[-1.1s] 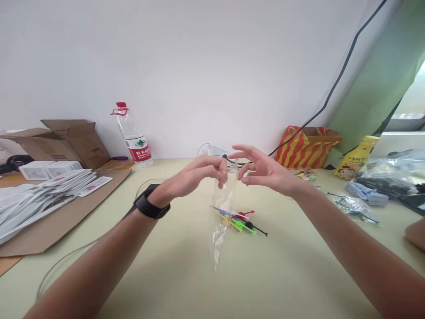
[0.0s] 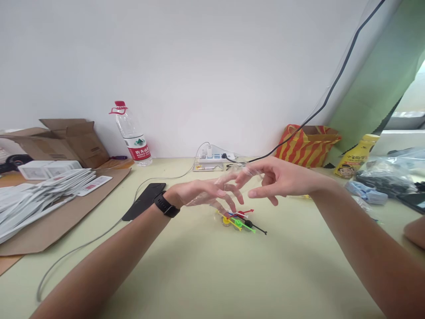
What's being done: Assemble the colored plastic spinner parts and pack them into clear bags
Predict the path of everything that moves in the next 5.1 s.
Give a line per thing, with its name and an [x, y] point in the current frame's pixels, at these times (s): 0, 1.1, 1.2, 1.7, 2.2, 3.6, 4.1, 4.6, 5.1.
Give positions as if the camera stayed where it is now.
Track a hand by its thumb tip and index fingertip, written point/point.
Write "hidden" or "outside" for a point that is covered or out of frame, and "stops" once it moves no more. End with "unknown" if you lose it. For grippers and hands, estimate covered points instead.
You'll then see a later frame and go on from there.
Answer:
red plastic spinner part: [242, 213] [242, 213] [242, 213] [241, 215] [249, 202] [249, 202] [250, 201] [248, 172] [235, 184]
left hand: [228, 199]/[251, 179] [213, 190]/[225, 176] [213, 191]/[222, 178] [204, 220]/[217, 181] [202, 204]/[211, 182] [216, 197]/[229, 179] [212, 191]/[223, 180] [212, 193]/[225, 180] [219, 195]/[235, 180]
right hand: [251, 199]/[240, 189] [245, 187]/[243, 188] [240, 193]/[238, 193] [246, 225]/[250, 217] [251, 186]/[254, 191] [243, 170]/[243, 176] [254, 201]/[252, 198] [254, 171]/[255, 173] [240, 181]/[245, 181]

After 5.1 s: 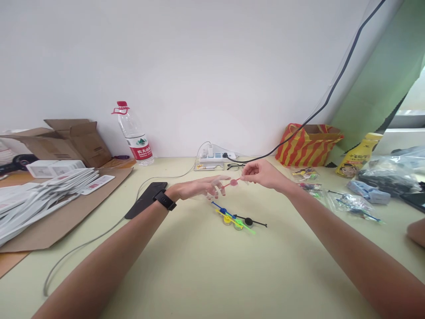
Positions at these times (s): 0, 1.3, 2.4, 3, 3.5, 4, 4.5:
red plastic spinner part: [234, 183] [213, 186] hidden hidden [227, 193] [226, 190] [219, 185]
black plastic spinner part: [248, 222] [251, 206] [234, 186] [233, 186] [233, 180] [218, 195] [215, 196]
left hand: [218, 194]/[234, 179] [211, 187]/[223, 177] [221, 194]/[236, 180] [221, 196]/[237, 181] [222, 196]/[238, 184] [223, 192]/[237, 179] [223, 176]/[232, 183]
right hand: [239, 180]/[244, 179] [261, 208]/[262, 209] [243, 180]/[244, 181] [245, 183]/[245, 180] [245, 174]/[246, 169] [245, 176]/[241, 175] [249, 156]/[247, 153]

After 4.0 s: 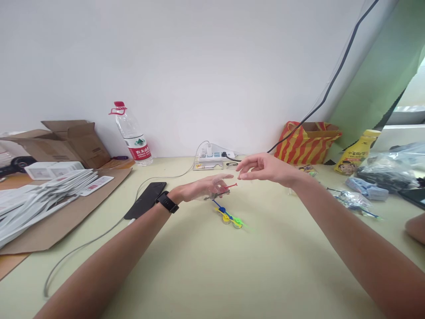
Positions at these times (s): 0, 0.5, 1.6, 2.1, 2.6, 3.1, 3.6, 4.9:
clear plastic bag: [223, 186] [220, 178] [202, 203] [204, 201] [200, 197] [202, 199] stops
red plastic spinner part: [223, 189] [216, 183] [194, 200] [197, 200] [191, 198] [195, 199] [195, 199] [197, 202]
black plastic spinner part: [216, 194] [212, 195] [201, 204] hidden hidden hidden hidden hidden
blue plastic spinner part: [222, 209] [222, 209] [218, 151] [212, 202] [206, 200] [207, 200] stops
yellow plastic spinner part: [226, 218] [226, 218] [226, 218] [226, 218] [226, 218] [228, 216] [232, 191] [209, 188]
left hand: [221, 190]/[234, 178] [220, 175]/[230, 182] [215, 209]/[210, 196] [215, 208]/[209, 195] [209, 204]/[206, 195] [211, 205]/[206, 196] stops
right hand: [241, 174]/[238, 173] [245, 154]/[244, 151] [226, 140]/[230, 141] [220, 163]/[219, 167] [237, 225]/[240, 221] [242, 220]/[245, 216] [239, 180]/[231, 180] [208, 174]/[205, 182]

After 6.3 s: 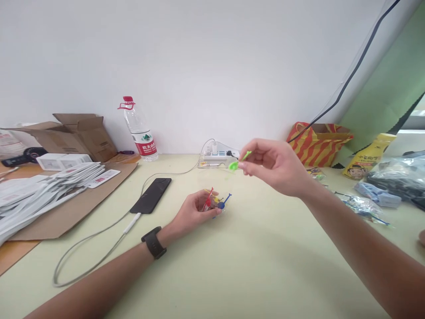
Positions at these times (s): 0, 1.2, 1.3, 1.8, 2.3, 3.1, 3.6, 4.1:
clear plastic bag: [216, 201] [219, 199] [219, 199] [221, 198] [236, 211] [243, 215] [240, 216] [231, 223]
red plastic spinner part: [209, 200] [211, 202] [211, 202] [213, 201] [221, 208] [232, 207] [230, 213] [226, 216]
black plastic spinner part: hidden hidden hidden hidden [233, 221] [243, 227] [232, 227] [223, 226]
blue plastic spinner part: [221, 205] [223, 204] [223, 204] [225, 204] [244, 217] [254, 224] [244, 227] [233, 229]
yellow plastic spinner part: [216, 201] [218, 200] [218, 200] [218, 197] [233, 210] [248, 212] [242, 217] [234, 219]
green plastic spinner part: [234, 165] [225, 194] [225, 195] [223, 202] [240, 214] [254, 215] [248, 220] [239, 222]
left hand: [223, 211]/[220, 199] [223, 208]/[220, 204] [223, 209]/[221, 202] [221, 205]/[222, 194] [229, 213]/[229, 208] [230, 213]/[236, 206] [229, 211]/[232, 215] [223, 202]/[218, 206]
right hand: [239, 169]/[240, 168] [223, 182]/[223, 190] [222, 184]/[226, 193] [232, 186]/[234, 192] [246, 194]/[245, 198] [251, 203]/[247, 210] [248, 212]/[239, 209] [238, 212]/[232, 216]

